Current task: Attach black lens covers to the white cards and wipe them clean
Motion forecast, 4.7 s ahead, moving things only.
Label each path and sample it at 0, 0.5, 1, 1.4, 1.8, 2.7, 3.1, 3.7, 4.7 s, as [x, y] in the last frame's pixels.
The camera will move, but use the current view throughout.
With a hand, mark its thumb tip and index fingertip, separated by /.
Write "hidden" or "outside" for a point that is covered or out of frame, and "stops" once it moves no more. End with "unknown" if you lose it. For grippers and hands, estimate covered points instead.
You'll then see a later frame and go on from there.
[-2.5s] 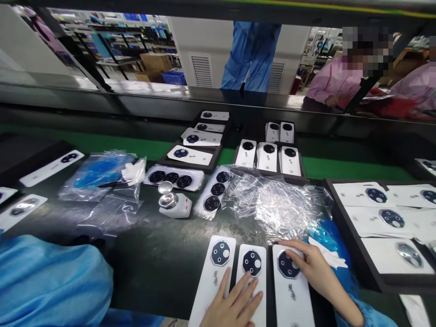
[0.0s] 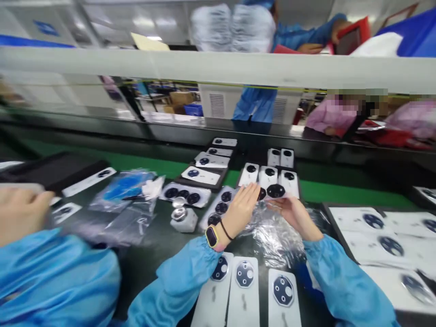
clear sheet of six black lens covers: [263, 193] [279, 228] [284, 226] [284, 227] [292, 230] [297, 228] [298, 228] [295, 227] [296, 233]
clear plastic film: hidden hidden hidden hidden hidden [305, 228] [307, 228] [305, 228] [301, 237]
left hand: [247, 200]/[258, 190] [260, 228]/[279, 225] [272, 228]/[284, 216] [280, 223]/[286, 216] [303, 228]/[305, 234] [315, 230]/[315, 236] [313, 226]/[313, 233] [309, 230]/[311, 233] [310, 238]/[303, 242]
right hand: [273, 191]/[261, 194] [293, 228]/[290, 229] [305, 230]/[295, 224] [302, 235]/[293, 231] [305, 237]/[299, 230] [318, 232]/[318, 230] [320, 231]/[322, 229] [317, 230]/[323, 228] [307, 236]/[305, 235]

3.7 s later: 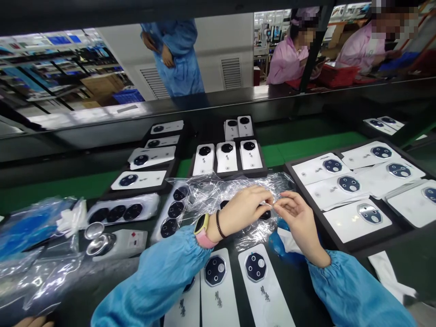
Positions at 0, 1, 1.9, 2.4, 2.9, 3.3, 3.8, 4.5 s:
clear sheet of six black lens covers: [245, 210] [246, 217] [248, 228] [288, 175] [220, 220] [225, 220] [203, 199] [224, 215]
clear plastic film: [260, 204] [257, 217] [220, 195] [217, 198] [208, 195] hidden hidden hidden
left hand: [268, 203]/[269, 207] [265, 216]/[262, 221] [225, 214]/[234, 205] [218, 203]/[217, 190] [200, 188]/[204, 188] [200, 188]/[204, 190] [187, 186]/[194, 183] [205, 197]/[205, 188]
right hand: [272, 203]/[281, 196] [264, 213]/[263, 211] [267, 208]/[267, 213] [279, 204]/[267, 206] [247, 225]/[241, 230] [253, 231]/[241, 234] [231, 218]/[212, 219] [252, 227]/[239, 230]

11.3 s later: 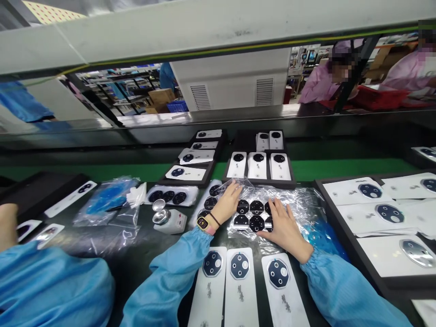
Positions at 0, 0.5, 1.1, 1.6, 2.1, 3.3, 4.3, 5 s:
white card with camera ring: [240, 290] [240, 290] [240, 290] [240, 299] [246, 302] [245, 293] stops
white card with camera ring: [283, 295] [283, 295] [283, 295] [286, 309] [274, 299] [262, 279] stops
clear plastic film: [238, 190] [239, 192] [236, 190] [230, 199] hidden hidden hidden hidden
left hand: [242, 197]/[244, 188] [241, 197]/[242, 191] [241, 196]/[240, 191] [230, 253]/[250, 244] [245, 324]/[257, 303] outside outside outside
right hand: [256, 230]/[265, 198] [256, 230]/[265, 199] [259, 230]/[264, 195] [295, 319]/[281, 302] outside/[266, 307] [274, 249]/[271, 261] [270, 244]/[267, 254] [276, 259]/[267, 266]

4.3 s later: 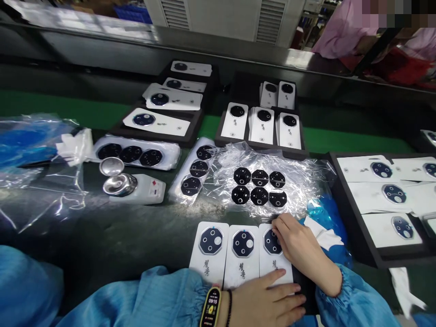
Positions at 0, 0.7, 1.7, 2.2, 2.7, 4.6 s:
small blue protective film: [272, 241] [272, 240] [333, 221] hidden hidden hidden
small blue protective film: [243, 243] [243, 243] [243, 243] [243, 243] [243, 243] [241, 266]
left hand: [292, 324]/[305, 308] [293, 320]/[304, 307] [295, 326]/[307, 309] outside/[305, 307] outside/[298, 313] [289, 322]/[295, 305]
right hand: [279, 223]/[273, 231] [286, 238]/[272, 243] [342, 215]/[336, 218] [275, 224]/[269, 225] [249, 228]/[246, 238] [251, 265]/[247, 278]

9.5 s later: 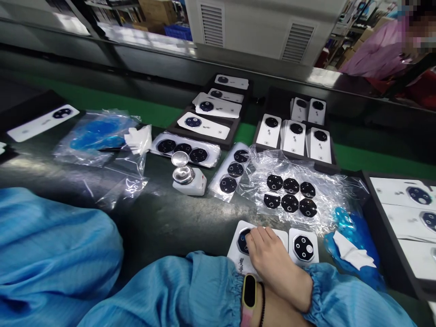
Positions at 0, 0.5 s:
small blue protective film: [244, 241] [244, 257]
right hand: [255, 242]/[248, 246] [256, 266]/[247, 275]

